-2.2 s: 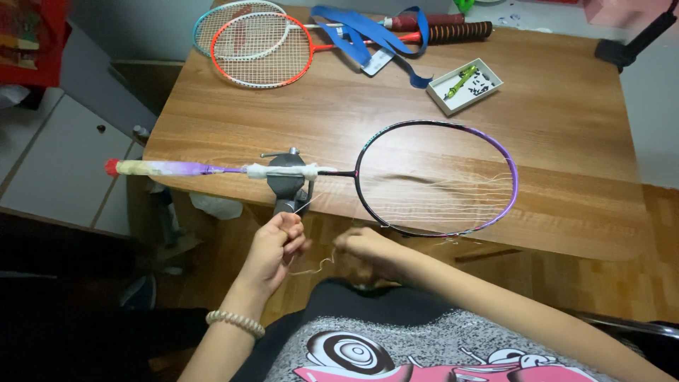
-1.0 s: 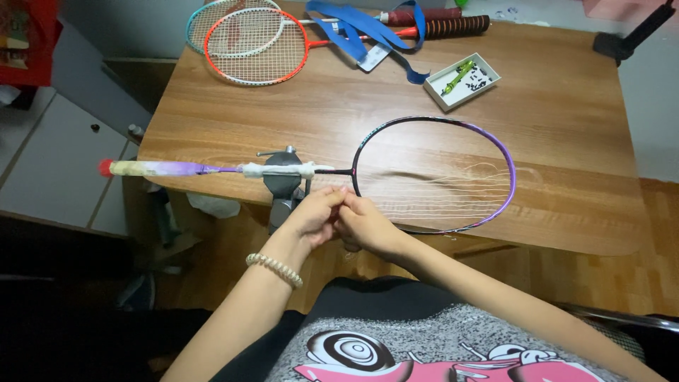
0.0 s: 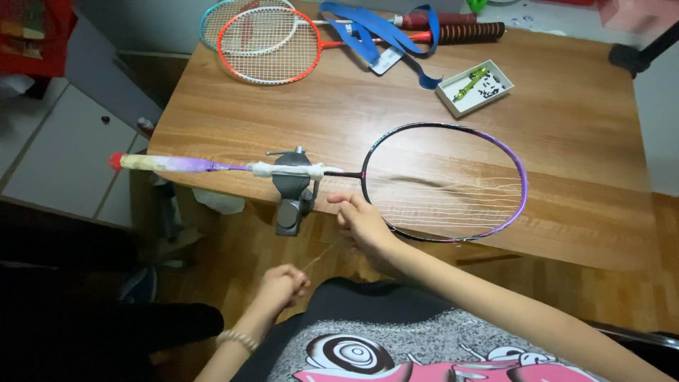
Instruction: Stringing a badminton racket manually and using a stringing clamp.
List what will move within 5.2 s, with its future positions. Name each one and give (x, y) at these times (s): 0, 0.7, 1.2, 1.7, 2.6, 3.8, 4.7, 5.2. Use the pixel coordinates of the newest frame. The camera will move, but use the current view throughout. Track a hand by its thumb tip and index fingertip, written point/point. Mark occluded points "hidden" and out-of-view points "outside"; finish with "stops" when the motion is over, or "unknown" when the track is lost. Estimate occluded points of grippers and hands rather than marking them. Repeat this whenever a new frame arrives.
white racket string: (321, 255) (339, 203) (347, 211) (337, 216) (349, 208) (421, 206) (413, 205) (408, 203)
left hand: (302, 278)/(306, 283) (334, 208)/(341, 219) (346, 255)/(350, 262) (345, 278)/(352, 277) (341, 214)/(337, 231) (329, 231)/(333, 228) (332, 182)/(331, 180) (324, 183)/(318, 178)
right hand: (341, 203)/(329, 202) (349, 255)/(331, 246) (344, 214)/(332, 222) (339, 248)/(342, 261) (351, 245)/(338, 225) (487, 237)/(470, 234) (510, 208)/(499, 208) (499, 193)/(497, 193)

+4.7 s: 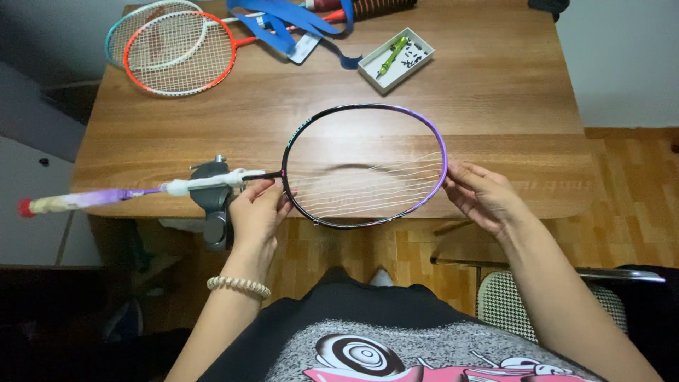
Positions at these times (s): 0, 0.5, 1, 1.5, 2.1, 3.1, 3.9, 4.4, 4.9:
white racket string: (366, 185) (361, 183) (362, 180) (371, 177) (446, 159) (465, 177) (560, 205) (492, 207) (544, 174)
left hand: (279, 181)/(279, 179) (272, 184)/(267, 181) (299, 185)/(256, 177) (314, 184)/(265, 174) (444, 160)/(436, 141) (540, 154)/(532, 154) (487, 138)/(505, 137) (531, 322)/(538, 333) (540, 288)/(538, 305)
right hand: (455, 165)/(447, 167) (440, 153)/(439, 154) (433, 153)/(430, 164) (444, 151)/(449, 150) (465, 153)/(464, 149) (511, 187)/(496, 207) (664, 265)/(665, 263) (583, 161)/(568, 171) (602, 176)/(594, 199)

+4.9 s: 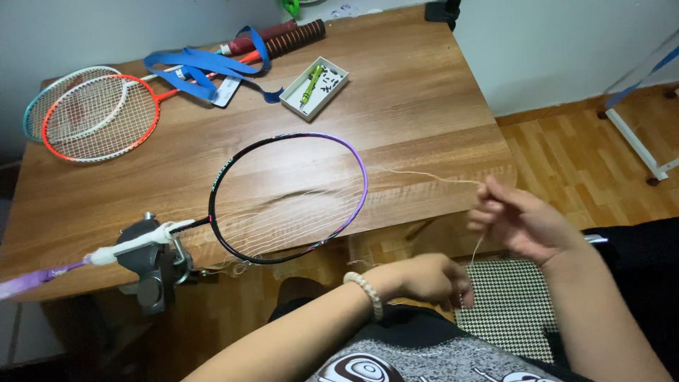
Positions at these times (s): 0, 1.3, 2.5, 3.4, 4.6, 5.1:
white racket string: (451, 180) (510, 196) (417, 206) (401, 193) (490, 173) (408, 187)
left hand: (465, 293)/(468, 308) (392, 162)/(406, 154) (463, 298)/(491, 314) (445, 294)/(467, 310) (393, 163)/(418, 160) (460, 297)/(471, 310)
right hand: (493, 176)/(491, 199) (609, 217)/(600, 212) (431, 184)/(414, 200) (416, 180)/(404, 192) (651, 198)/(637, 208) (422, 186)/(404, 195)

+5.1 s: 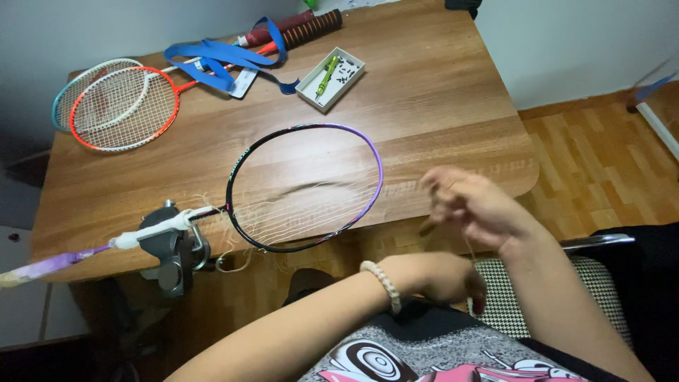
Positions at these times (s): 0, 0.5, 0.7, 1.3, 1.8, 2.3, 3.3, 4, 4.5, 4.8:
white racket string: (419, 183) (445, 189) (414, 194) (427, 187) (394, 173) (390, 172) (305, 205) (223, 264) (205, 267) (211, 251)
left hand: (471, 297)/(482, 310) (452, 216)/(471, 206) (477, 306)/(494, 326) (403, 166)/(418, 180) (381, 238)/(392, 221) (214, 224)/(223, 218) (206, 257)/(197, 239) (195, 252)/(210, 247) (190, 260)/(209, 256) (183, 255)/(202, 243)
right hand: (433, 182)/(415, 191) (562, 175)/(550, 183) (443, 180)/(425, 193) (520, 173)/(508, 187) (408, 178)/(395, 193) (410, 176)/(401, 195) (406, 174)/(402, 170) (253, 259)/(247, 253) (201, 259)/(211, 253) (216, 232)/(215, 228)

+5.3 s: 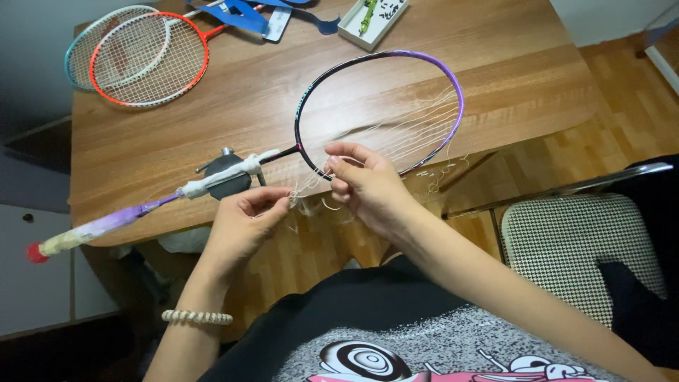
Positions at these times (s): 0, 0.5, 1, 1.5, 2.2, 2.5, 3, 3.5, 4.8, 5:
white racket string: (310, 189) (315, 212) (369, 202) (401, 188) (382, 152) (386, 150) (385, 152) (377, 153) stops
left hand: (287, 201)/(294, 192) (243, 183)/(249, 191) (248, 225)/(248, 226) (296, 184)/(299, 178) (277, 172)/(292, 176) (292, 169)/(295, 174) (262, 214)/(269, 222) (323, 187)/(321, 204) (272, 229)/(290, 246) (281, 208)/(284, 220)
right hand: (334, 160)/(326, 152) (363, 162)/(348, 157) (496, 142)/(491, 128) (463, 207)/(458, 209) (505, 98)/(497, 102) (580, 114)/(583, 95) (560, 137)/(559, 129) (524, 141)/(513, 139) (531, 146)/(517, 142) (550, 137)/(540, 127)

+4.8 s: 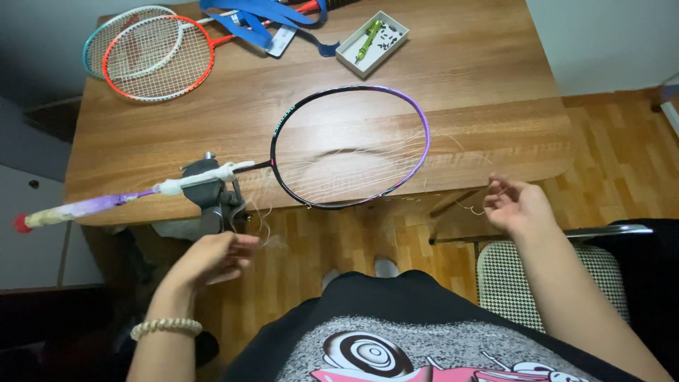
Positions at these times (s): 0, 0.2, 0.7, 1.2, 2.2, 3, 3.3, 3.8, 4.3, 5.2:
left hand: (245, 231)/(262, 250) (257, 212)/(260, 223) (257, 189)/(268, 190) (177, 328)/(183, 322) (269, 190)/(280, 194) (264, 191)/(269, 185) (262, 191)/(265, 187) (260, 190)/(265, 186) (262, 190)/(268, 189) (248, 205)/(256, 203)
right hand: (509, 183)/(496, 177) (528, 177)/(519, 166) (543, 160)/(535, 152) (624, 183)/(616, 174) (500, 119)/(488, 122) (490, 124)/(484, 116) (430, 120)/(425, 129) (432, 135)/(432, 139) (494, 125)/(486, 119) (413, 128)/(424, 119)

